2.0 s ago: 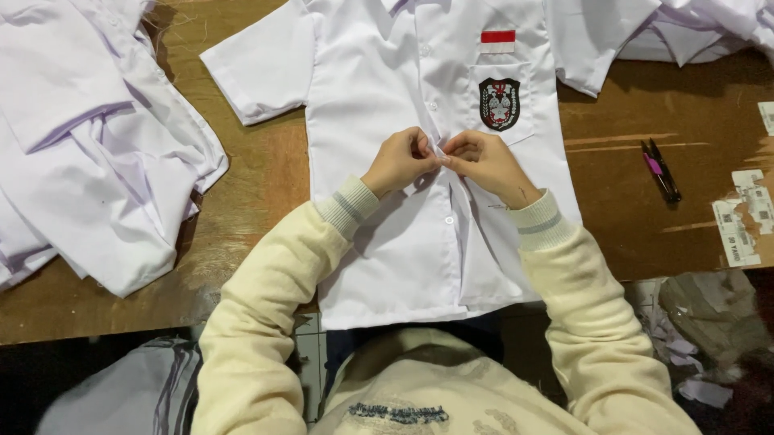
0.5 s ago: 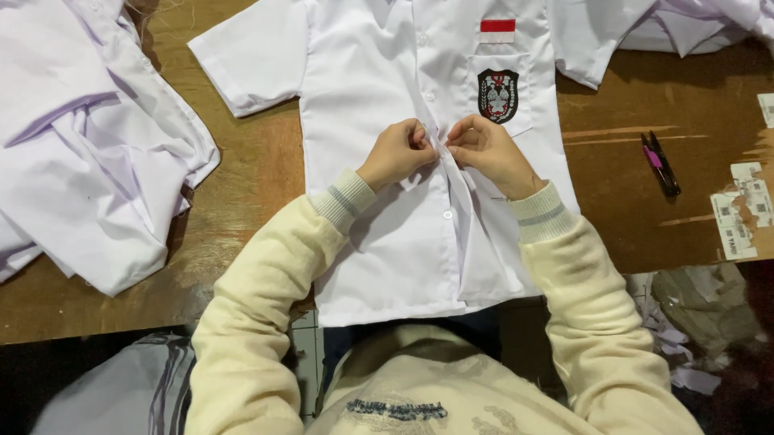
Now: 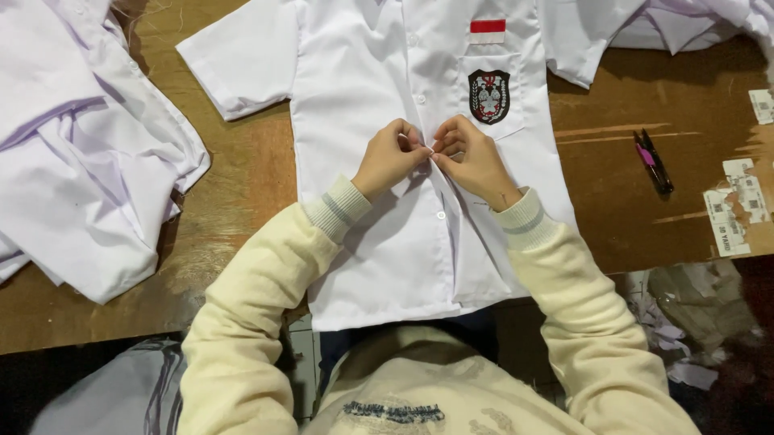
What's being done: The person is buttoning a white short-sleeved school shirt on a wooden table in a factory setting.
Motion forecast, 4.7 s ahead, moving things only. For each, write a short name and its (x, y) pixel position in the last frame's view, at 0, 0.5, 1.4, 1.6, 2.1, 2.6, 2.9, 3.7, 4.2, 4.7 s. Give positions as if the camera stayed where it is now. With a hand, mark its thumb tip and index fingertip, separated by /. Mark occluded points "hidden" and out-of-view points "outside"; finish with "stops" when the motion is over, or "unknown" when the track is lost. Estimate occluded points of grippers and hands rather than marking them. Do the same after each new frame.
right hand: (434, 158)/(438, 136) (431, 162)/(440, 136) (434, 158)/(440, 138) (434, 158)/(440, 138) (434, 156)/(439, 140) (433, 153)/(436, 138) (433, 156)/(435, 140) (437, 169)/(441, 161) stops

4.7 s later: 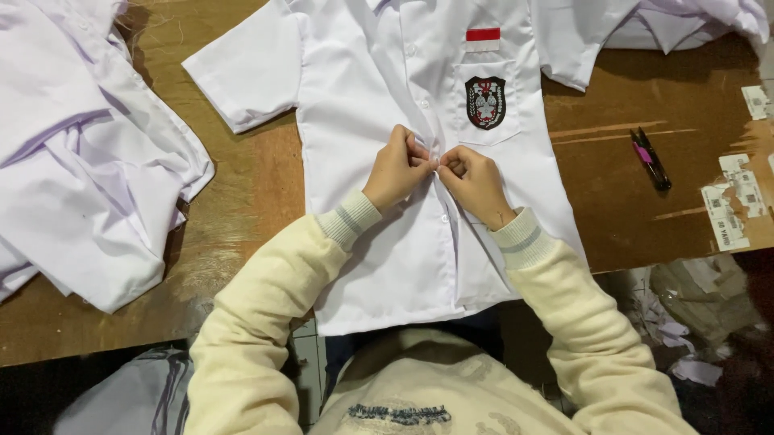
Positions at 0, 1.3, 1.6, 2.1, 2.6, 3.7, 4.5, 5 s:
left hand: (435, 164)/(414, 150) (429, 166)/(414, 149) (429, 168)/(414, 148) (429, 165)/(413, 149) (430, 164)/(413, 147) (409, 126)/(409, 117) (395, 116)/(400, 102) (428, 115)/(431, 82)
right hand: (443, 168)/(443, 165) (444, 161)/(439, 164) (439, 157)/(438, 167) (440, 156)/(440, 168) (438, 151)/(441, 169) (447, 247)/(454, 208) (444, 297)/(443, 262) (412, 275)/(425, 221)

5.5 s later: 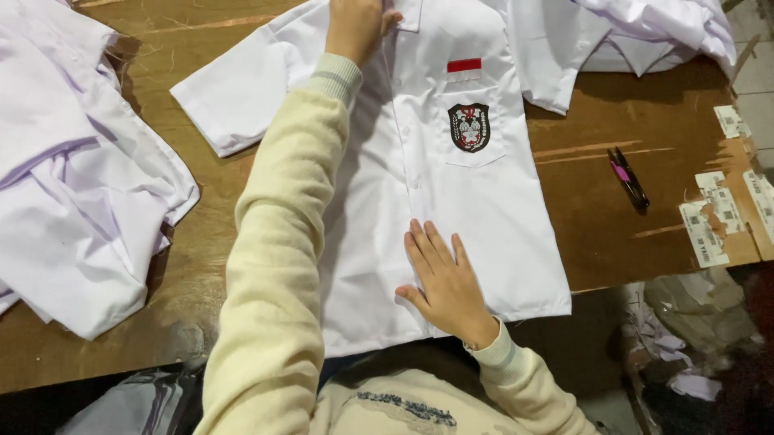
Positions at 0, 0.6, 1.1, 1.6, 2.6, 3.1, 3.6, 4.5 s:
left hand: (399, 7)/(377, 13) outside (396, 11)/(403, 1) (409, 180)/(404, 134) (414, 194)/(407, 191) (405, 177)/(402, 182) (351, 261)/(347, 270) (424, 256)/(417, 252)
right hand: (394, 289)/(407, 235) (393, 291)/(408, 234) (397, 287)/(408, 234) (440, 261)/(438, 239) (427, 261)/(428, 245) (429, 259)/(429, 243) (425, 264)/(434, 249) (436, 249)/(440, 249)

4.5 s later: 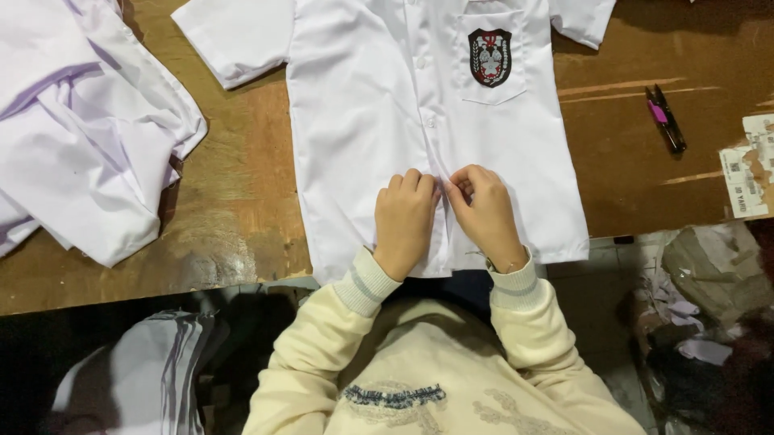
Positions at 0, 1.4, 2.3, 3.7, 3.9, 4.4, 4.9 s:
right hand: (448, 186)/(453, 186) (445, 181)/(447, 175) (449, 179)/(454, 167) (437, 190)/(453, 166) (441, 191)/(452, 170) (438, 193)/(452, 169) (434, 193)/(445, 180)

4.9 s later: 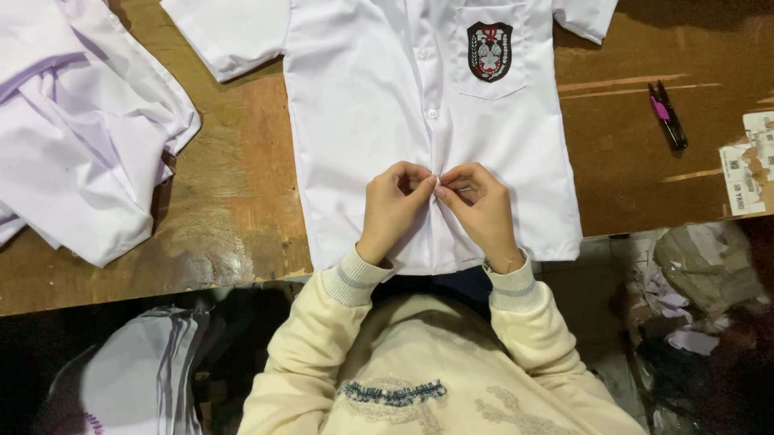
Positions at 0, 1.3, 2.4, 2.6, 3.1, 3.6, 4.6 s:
left hand: (435, 179)/(430, 179) (425, 181)/(406, 191) (435, 187)/(425, 173) (437, 189)/(423, 175) (435, 190)/(420, 175) stops
right hand: (434, 190)/(446, 177) (438, 178)/(445, 174) (441, 174)/(448, 172) stops

